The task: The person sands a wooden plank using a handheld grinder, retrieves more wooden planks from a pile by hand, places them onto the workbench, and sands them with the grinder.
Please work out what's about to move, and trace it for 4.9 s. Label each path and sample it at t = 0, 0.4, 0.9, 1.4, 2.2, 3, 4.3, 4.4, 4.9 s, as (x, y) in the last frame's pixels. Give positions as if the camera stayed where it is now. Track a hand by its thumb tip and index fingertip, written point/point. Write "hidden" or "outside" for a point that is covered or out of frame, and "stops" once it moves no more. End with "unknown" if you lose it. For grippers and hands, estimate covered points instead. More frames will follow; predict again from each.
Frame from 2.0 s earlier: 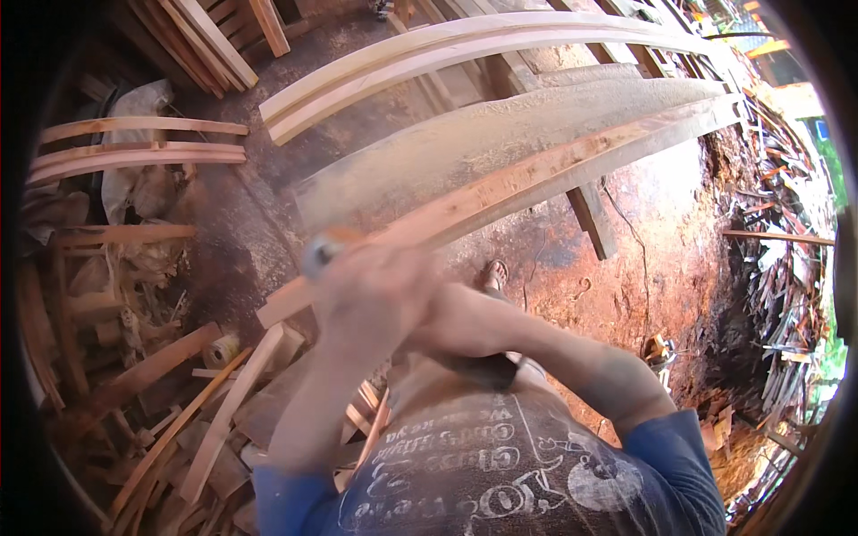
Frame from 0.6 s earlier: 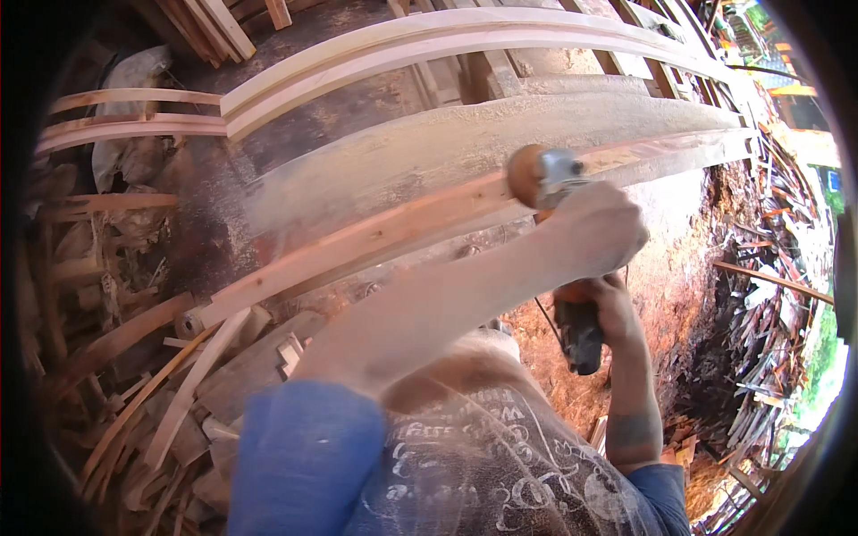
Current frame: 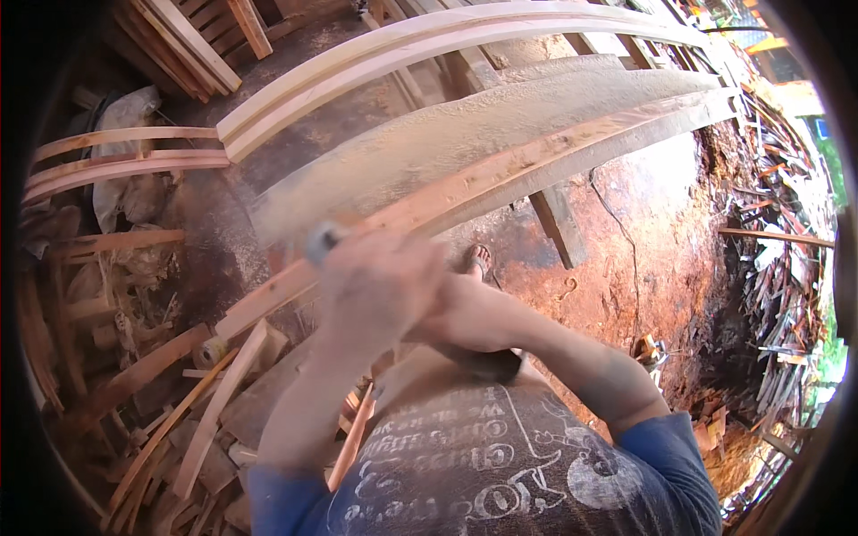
angle grinder: (399, 301) (548, 231) (403, 296) (524, 234) (256, 360) (408, 299) (655, 168) (665, 165) (586, 199)
left hand: (436, 253)/(422, 259) (589, 218)/(584, 217) (441, 251)/(429, 257) (573, 213)/(568, 210) (250, 316)/(247, 313) (450, 271)/(451, 273) (688, 152)/(683, 154) (692, 153)/(686, 155) (620, 184)/(618, 178)
right hand: (403, 329)/(407, 309) (556, 262)/(551, 255) (404, 319)/(409, 305) (540, 267)/(534, 261) (260, 380)/(274, 367) (412, 323)/(414, 313) (669, 173)/(657, 179) (677, 166)/(665, 176) (594, 226)/(582, 221)

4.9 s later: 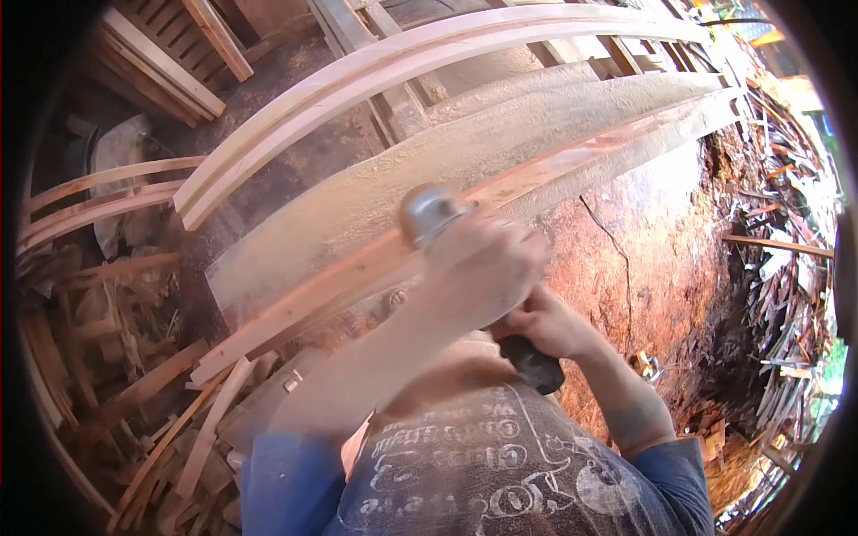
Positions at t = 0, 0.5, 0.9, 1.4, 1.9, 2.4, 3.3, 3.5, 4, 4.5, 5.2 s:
angle grinder: (480, 285) (539, 259) (615, 221) (457, 300) (548, 255) (423, 319) (588, 238) (649, 203) (676, 182) (562, 245) (669, 180)
left hand: (523, 267)/(523, 259) (581, 242)/(577, 239) (664, 201)/(659, 204) (504, 282)/(503, 279) (599, 238)/(594, 240) (464, 290)/(461, 284) (630, 205)/(624, 206) (674, 187)/(670, 188) (700, 168)/(696, 170) (575, 190)/(565, 192) (700, 162)/(694, 164)
right hand: (487, 316)/(484, 304) (551, 276)/(544, 273) (631, 221)/(612, 233) (466, 327)/(461, 309) (562, 275)/(555, 275) (431, 345)/(429, 326) (597, 251)/(586, 247) (662, 212)/(648, 218) (691, 183)/(676, 191) (560, 277)/(531, 252) (685, 176)/(667, 192)

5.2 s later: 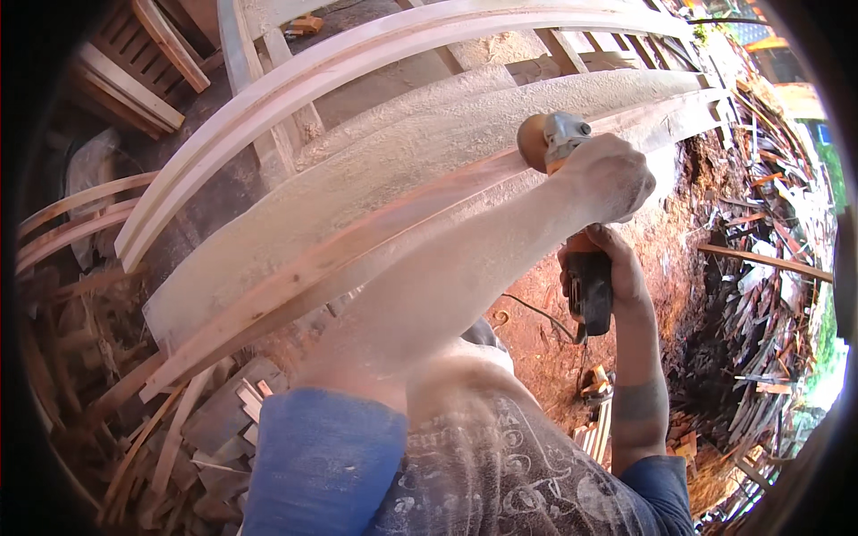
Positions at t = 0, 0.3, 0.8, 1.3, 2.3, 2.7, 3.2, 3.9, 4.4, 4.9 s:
angle grinder: (574, 221) (470, 270) (344, 328) (581, 221) (638, 184) (527, 238) (626, 208) (607, 188) (454, 271) (568, 222)
left hand: (627, 195)/(619, 197) (521, 238)/(517, 241) (346, 275)/(331, 284) (628, 198)/(624, 195) (662, 177)/(658, 178) (555, 189)/(544, 191) (660, 199)/(656, 197) (643, 180)/(640, 181) (501, 219)/(482, 217) (615, 209)/(606, 204)
right hand: (594, 219)/(571, 237) (482, 292)/(476, 287) (328, 367)/(339, 324) (586, 243)/(572, 240) (649, 197)/(635, 204) (524, 266)/(502, 251) (636, 229)/(623, 229) (622, 204)/(607, 206) (466, 299)/(457, 282) (589, 238)/(568, 247)

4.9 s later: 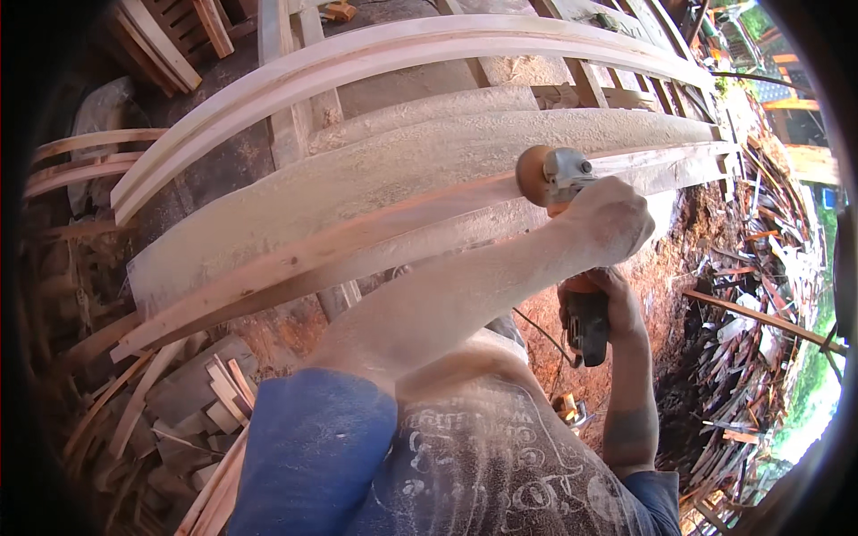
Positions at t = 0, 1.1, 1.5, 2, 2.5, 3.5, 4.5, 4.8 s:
angle grinder: (574, 248) (598, 253) (570, 256) (586, 250) (696, 206) (671, 200) (666, 213) (625, 227)
left hand: (620, 243)/(612, 237) (646, 242)/(641, 242) (620, 239)/(611, 242) (631, 233)/(618, 227) (711, 203)/(708, 201) (691, 186)/(683, 184) (689, 210)/(684, 210) (652, 193)/(645, 193)
right hand: (592, 266)/(569, 272) (617, 264)/(596, 266) (577, 265)/(563, 267) (580, 273)/(563, 261) (700, 217)/(689, 219) (674, 215)/(664, 215) (677, 236)/(662, 232) (621, 249)/(594, 237)

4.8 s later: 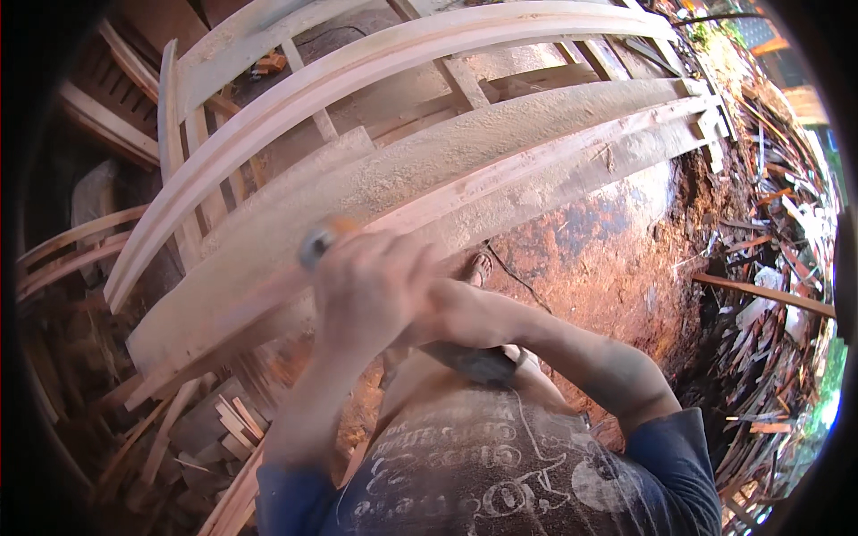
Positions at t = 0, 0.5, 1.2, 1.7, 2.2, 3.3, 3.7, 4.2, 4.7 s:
angle grinder: (402, 306) (539, 242) (709, 153) (688, 153) (603, 190) (704, 152) (664, 166) (585, 208) (616, 213)
left hand: (431, 252)/(413, 258) (581, 214)/(572, 210) (725, 148)/(720, 148) (705, 144)/(702, 144) (610, 148)/(601, 151) (726, 141)/(721, 142) (684, 156)/(681, 154) (612, 173)/(602, 177) (647, 190)/(639, 194)
right hand: (403, 333)/(400, 309) (541, 265)/(538, 259) (720, 156)/(707, 168) (698, 165)/(687, 171) (608, 216)/(580, 211) (716, 150)/(704, 162) (677, 174)/(663, 185) (597, 231)/(582, 232) (632, 242)/(618, 237)

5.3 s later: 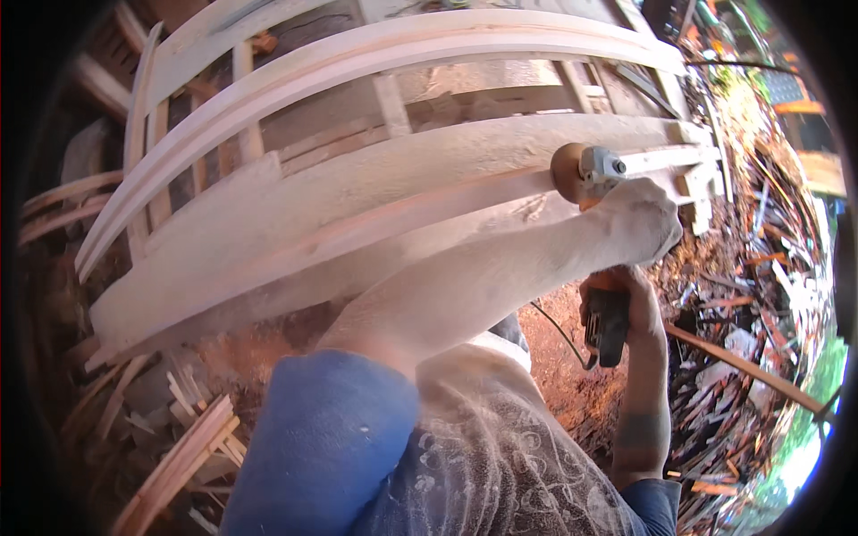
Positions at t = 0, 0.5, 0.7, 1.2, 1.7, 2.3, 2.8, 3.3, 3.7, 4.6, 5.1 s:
angle grinder: (599, 248) (383, 305) (331, 317) (552, 270) (448, 276) (310, 309) (566, 254) (687, 210) (724, 198) (692, 202) (664, 219)
left hand: (648, 236)/(642, 237) (427, 254)/(408, 258) (338, 254)/(324, 259) (597, 252)/(584, 263) (498, 236)/(490, 242) (307, 251)/(293, 252) (620, 230)/(611, 226) (711, 208)/(708, 206) (738, 197)/(736, 198) (713, 197)/(708, 194) (691, 198)/(684, 197)
right hand: (620, 259)/(594, 269) (388, 327)/(389, 315) (320, 348)/(328, 326) (564, 295)/(552, 294) (464, 311)/(461, 304) (294, 343)/(300, 309) (562, 270)/(558, 258) (690, 224)/(680, 223) (730, 211)/(721, 215) (693, 218)/(685, 217) (663, 242)/(641, 232)

